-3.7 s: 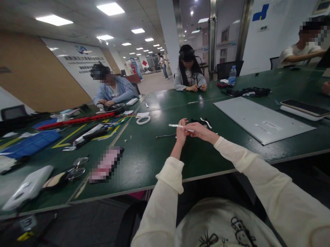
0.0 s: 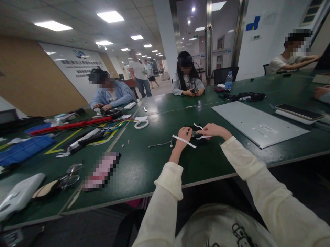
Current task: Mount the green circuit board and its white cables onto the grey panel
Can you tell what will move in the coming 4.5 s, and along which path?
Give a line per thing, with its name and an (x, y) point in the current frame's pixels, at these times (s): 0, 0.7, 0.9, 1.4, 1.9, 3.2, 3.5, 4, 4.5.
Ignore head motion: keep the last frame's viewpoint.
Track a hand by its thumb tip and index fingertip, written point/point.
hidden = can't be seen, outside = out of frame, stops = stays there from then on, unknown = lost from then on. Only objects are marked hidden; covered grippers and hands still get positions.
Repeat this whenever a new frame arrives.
green circuit board in black frame with cables: (196, 133) (195, 134) (195, 134) (195, 134) (195, 134) (198, 136) (198, 136) (197, 128) (185, 119)
grey panel: (255, 123) (255, 123) (255, 123) (255, 123) (255, 123) (256, 121) (251, 122) (231, 126) (202, 129)
white tape strip: (184, 141) (181, 138) (180, 138) (181, 139) (181, 140) (186, 142) (186, 141) (183, 139) (173, 135)
white tape strip: (203, 137) (196, 130) (193, 129) (184, 125) (187, 140) (189, 138) (189, 138) (187, 134) (177, 130)
left hand: (192, 130)/(193, 129) (194, 127)/(191, 133) (191, 125)/(190, 131) (185, 126)/(185, 132) (189, 131)/(190, 134) (197, 138)/(194, 131) (198, 138)/(194, 131) (196, 133)/(192, 126) (188, 129)/(183, 121)
right hand: (197, 132)/(205, 138) (196, 130)/(200, 133) (196, 129)/(199, 132) (188, 126)/(190, 130) (182, 134)/(188, 139) (233, 121)/(237, 120) (230, 122)/(233, 121) (213, 128)/(216, 123) (196, 143)/(193, 135)

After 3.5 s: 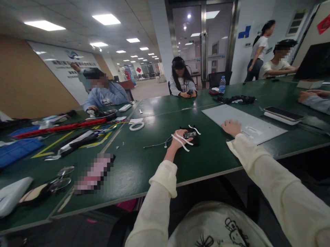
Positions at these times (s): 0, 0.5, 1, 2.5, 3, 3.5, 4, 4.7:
green circuit board in black frame with cables: (190, 136) (188, 129) (178, 121) (186, 136) (185, 137) (185, 137) (184, 137) (189, 135)
grey panel: (241, 123) (223, 127) (195, 130) (188, 142) (185, 143) stops
white tape strip: (180, 142) (178, 140) (168, 136) (178, 144) (179, 145) (179, 145) (179, 145) (182, 137)
white tape strip: (184, 139) (181, 135) (172, 131) (182, 140) (182, 142) (182, 142) (183, 142) (185, 134)
left hand: (192, 139)/(189, 132) (191, 135)/(187, 128) (182, 130)/(178, 123) (189, 140)/(185, 133) (189, 140)/(185, 134) (190, 141)/(186, 135) (190, 139)/(184, 133) (189, 129)/(189, 130)
right hand: (223, 124)/(226, 123) (207, 130)/(209, 125) (190, 144)/(188, 137) (212, 134)/(208, 130) (196, 129)/(189, 127) (191, 132)/(185, 130) (193, 131)/(187, 128) (196, 139)/(192, 134)

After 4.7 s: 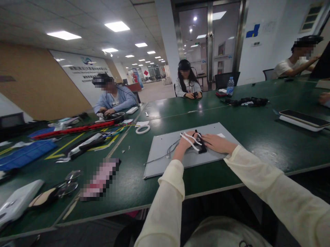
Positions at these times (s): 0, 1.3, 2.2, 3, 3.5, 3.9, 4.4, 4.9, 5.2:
white tape strip: (189, 142) (193, 141) (187, 148) (189, 153) (183, 149) (177, 138) (176, 147) stops
white tape strip: (193, 139) (195, 136) (204, 142) (209, 144) (208, 148) stops
left hand: (197, 134)/(197, 134) (195, 129)/(194, 124) (198, 141)/(197, 147) (193, 147)/(191, 148) (190, 140)/(189, 144) (163, 137)/(164, 141) (172, 141)/(174, 138) (174, 147)/(176, 141) (179, 146)/(176, 143)
right hand: (205, 145)/(200, 139) (203, 132)/(203, 139) (207, 139)/(211, 143) (215, 141)/(215, 139) (191, 158)/(193, 162) (183, 145)/(182, 148) (179, 154)/(177, 156) (180, 157)/(177, 159) (182, 158)/(179, 161)

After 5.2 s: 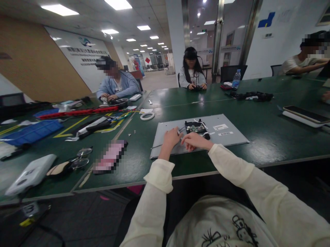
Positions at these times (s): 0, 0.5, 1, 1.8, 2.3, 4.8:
green circuit board in black frame with cables: (195, 128) (195, 128) (195, 128) (213, 119) (240, 117) hidden
grey panel: (197, 135) (197, 135) (198, 135) (216, 125) (248, 125) (262, 122)
white tape strip: (179, 134) (179, 133) (179, 133) (197, 119) (226, 111) (240, 108)
white tape strip: (211, 134) (211, 134) (211, 134) (223, 127) hidden hidden
left hand: (182, 132)/(179, 129) (183, 134)/(181, 129) (178, 132)/(177, 125) (173, 128)/(171, 122) (174, 130)/(173, 124) (179, 133)/(179, 127)
right hand: (185, 142)/(182, 145) (193, 156)/(184, 147) (193, 152)/(184, 146) (200, 133)/(196, 128) (219, 120)/(220, 119) unknown

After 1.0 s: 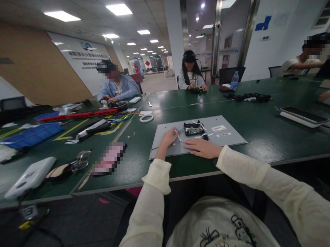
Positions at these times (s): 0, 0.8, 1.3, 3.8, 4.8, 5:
green circuit board in black frame with cables: (194, 129) (211, 121) (238, 118) hidden (243, 113) (243, 112)
grey panel: (196, 137) (215, 127) (246, 126) (259, 124) stops
white tape strip: (178, 135) (196, 120) (225, 112) (238, 110) stops
white tape strip: (209, 135) (221, 128) hidden hidden hidden hidden
left hand: (177, 134)/(176, 127) (172, 130)/(170, 124) (173, 132)/(172, 126) (178, 135)/(178, 129) (179, 135)/(180, 130) (179, 135)/(180, 131)
right hand: (192, 153)/(183, 148) (198, 134)/(195, 130) (217, 121)/(219, 121) unknown

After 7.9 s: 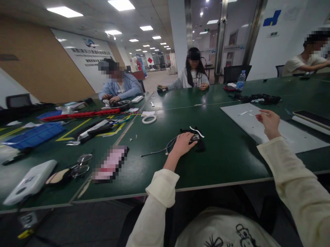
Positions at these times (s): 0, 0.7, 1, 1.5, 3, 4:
green circuit board in black frame with cables: (193, 139) (187, 133) (189, 133) (189, 134) (191, 136) (190, 137)
white tape strip: (246, 113) (246, 113) (246, 113) (246, 113) (181, 143) (187, 143)
white tape strip: (258, 115) (185, 134) (188, 139) (189, 142) (179, 145) (186, 150)
left hand: (196, 142)/(195, 135) (196, 134)/(198, 130) (196, 133)/(198, 131) (196, 133)/(198, 132) (197, 135)/(199, 129) (197, 135)/(197, 132)
right hand: (259, 115)/(258, 112) (190, 135)/(185, 134) (207, 132)/(206, 124) (248, 104)/(244, 102) (188, 149)/(183, 148) (194, 155)/(187, 142)

